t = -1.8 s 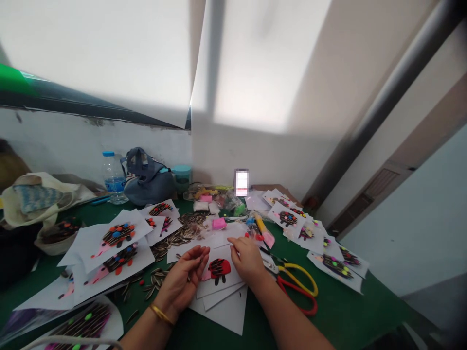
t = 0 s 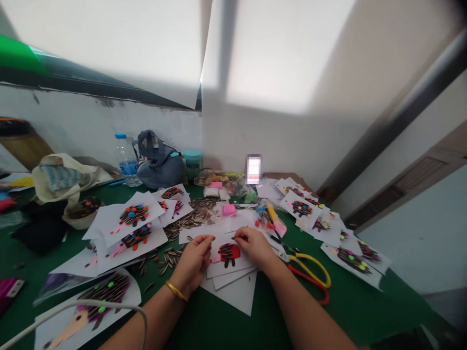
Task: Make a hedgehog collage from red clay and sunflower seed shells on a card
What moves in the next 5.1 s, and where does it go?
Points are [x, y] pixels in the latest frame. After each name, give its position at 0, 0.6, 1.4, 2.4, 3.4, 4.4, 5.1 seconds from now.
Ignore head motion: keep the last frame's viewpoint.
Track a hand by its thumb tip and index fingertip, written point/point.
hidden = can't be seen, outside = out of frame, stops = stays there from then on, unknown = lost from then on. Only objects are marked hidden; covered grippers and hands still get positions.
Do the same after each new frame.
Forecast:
left hand: [216, 236]/[213, 240] [216, 237]/[213, 240] [215, 237]/[213, 240] [194, 231]/[206, 231] [196, 234]/[204, 235] [196, 229]/[211, 230] [194, 233]/[202, 233]
right hand: [238, 238]/[233, 236] [236, 241]/[228, 242] [236, 242]/[226, 244] [243, 236]/[237, 234] [240, 246]/[234, 246] [235, 238]/[230, 237] [241, 248]/[235, 248]

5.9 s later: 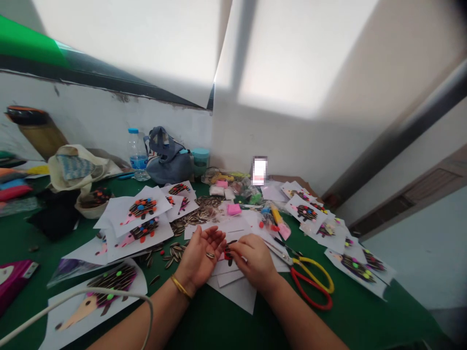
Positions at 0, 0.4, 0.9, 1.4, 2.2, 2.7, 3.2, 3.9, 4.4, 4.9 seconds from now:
handful of sunflower seed shells: [209, 255] hidden hidden hidden hidden hidden hidden hidden [222, 252] [224, 262]
left hand: [203, 226]/[215, 228] [204, 225]/[223, 229] [195, 224]/[207, 229] [195, 225]/[207, 229] [229, 240]/[227, 248] [190, 238]/[193, 240] [193, 229]/[189, 223] [186, 220]/[184, 224] [226, 235]/[224, 246] [229, 243]/[231, 254]
right hand: [233, 252]/[228, 248] [234, 252]/[224, 248] [248, 249]/[243, 247] [243, 250]/[237, 250] [251, 240]/[246, 241] [249, 240]/[244, 240] [249, 240]/[244, 240] [249, 240]/[244, 240] [239, 253]/[233, 243] [232, 261]/[227, 255]

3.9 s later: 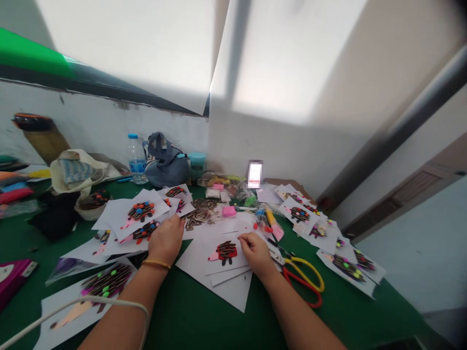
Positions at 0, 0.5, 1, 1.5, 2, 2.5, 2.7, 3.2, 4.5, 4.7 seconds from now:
handful of sunflower seed shells: hidden [215, 251] [216, 260] [217, 259] [215, 265] hidden hidden hidden hidden hidden
left hand: [182, 221]/[180, 226] [219, 235]/[217, 246] [222, 243]/[223, 253] [226, 245]/[226, 249] [230, 247]/[228, 252] [228, 246]/[225, 255] [224, 240]/[224, 248] [208, 230]/[207, 234] stops
right hand: [242, 240]/[238, 240] [231, 252]/[226, 243] [224, 259]/[219, 254] [262, 231]/[274, 214] [242, 246]/[241, 227] [230, 253]/[226, 251] [235, 246]/[233, 249] [248, 235]/[245, 232] [234, 253]/[229, 253] [234, 251]/[230, 252]

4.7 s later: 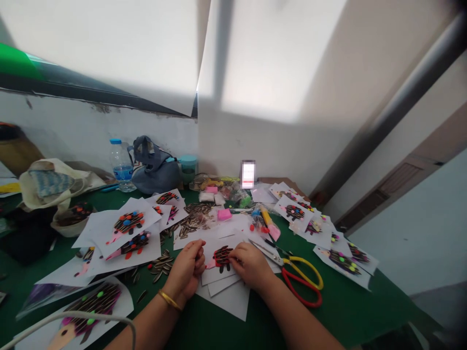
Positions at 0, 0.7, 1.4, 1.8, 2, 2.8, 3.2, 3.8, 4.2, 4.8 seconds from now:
handful of sunflower seed shells: hidden [208, 262] [193, 255] [193, 257] [194, 256] [194, 257] [194, 256] [195, 257] [204, 258] [200, 259]
left hand: [204, 240]/[204, 244] [206, 239]/[222, 240] [190, 237]/[198, 237] [191, 239]/[198, 238] [192, 239]/[198, 239] [192, 239]/[199, 239] [192, 239]/[200, 239] [193, 239]/[200, 239] [196, 236]/[212, 235] [195, 236]/[208, 236]
right hand: [232, 257]/[227, 259] [222, 259]/[217, 250] [246, 237]/[242, 232] [245, 241]/[239, 236] [242, 247]/[236, 243] [240, 250]/[236, 251] [239, 252]/[234, 252] [237, 252]/[232, 253] [219, 265]/[215, 259] [244, 243]/[238, 243]

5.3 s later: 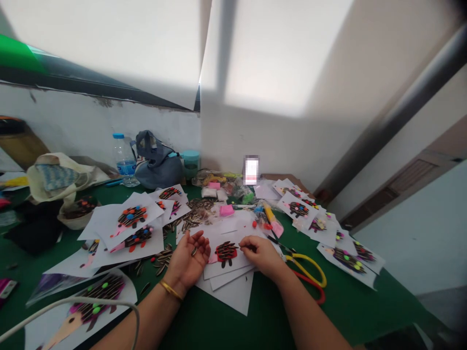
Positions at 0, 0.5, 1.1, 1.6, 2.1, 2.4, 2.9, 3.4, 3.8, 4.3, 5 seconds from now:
handful of sunflower seed shells: [195, 251] [195, 251] [195, 251] [195, 252] [214, 266] hidden hidden hidden hidden hidden hidden
left hand: [191, 233]/[201, 233] [192, 232]/[201, 233] [193, 232]/[201, 232] [193, 232]/[202, 232] [206, 236]/[227, 237] [196, 229]/[213, 230] [187, 230]/[200, 232] [188, 230]/[200, 232] [193, 231]/[204, 233] [220, 250]/[222, 237] [174, 257]/[173, 251]
right hand: [243, 250]/[239, 248] [244, 251]/[239, 251] [241, 251]/[238, 252] [239, 251]/[237, 253] [217, 265]/[210, 259] [239, 245]/[234, 244] [242, 254]/[238, 254] [238, 253]/[235, 255] [239, 252]/[234, 254] [240, 252]/[227, 235] [247, 248]/[236, 232]

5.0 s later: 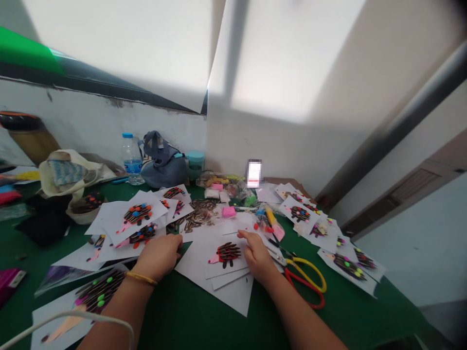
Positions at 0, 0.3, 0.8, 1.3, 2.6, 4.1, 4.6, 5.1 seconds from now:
left hand: [177, 255]/[177, 249] [177, 251]/[175, 251] [170, 262]/[174, 262] [213, 247]/[215, 250] [206, 250]/[213, 243] [219, 253]/[218, 247] [214, 247]/[215, 249] [214, 247]/[214, 250]
right hand: [248, 249]/[238, 233] [247, 247]/[238, 233] [248, 246]/[239, 232] [242, 248]/[238, 243] [247, 248]/[240, 244] [243, 254]/[237, 254] [236, 260]/[232, 262] [233, 260]/[231, 262]

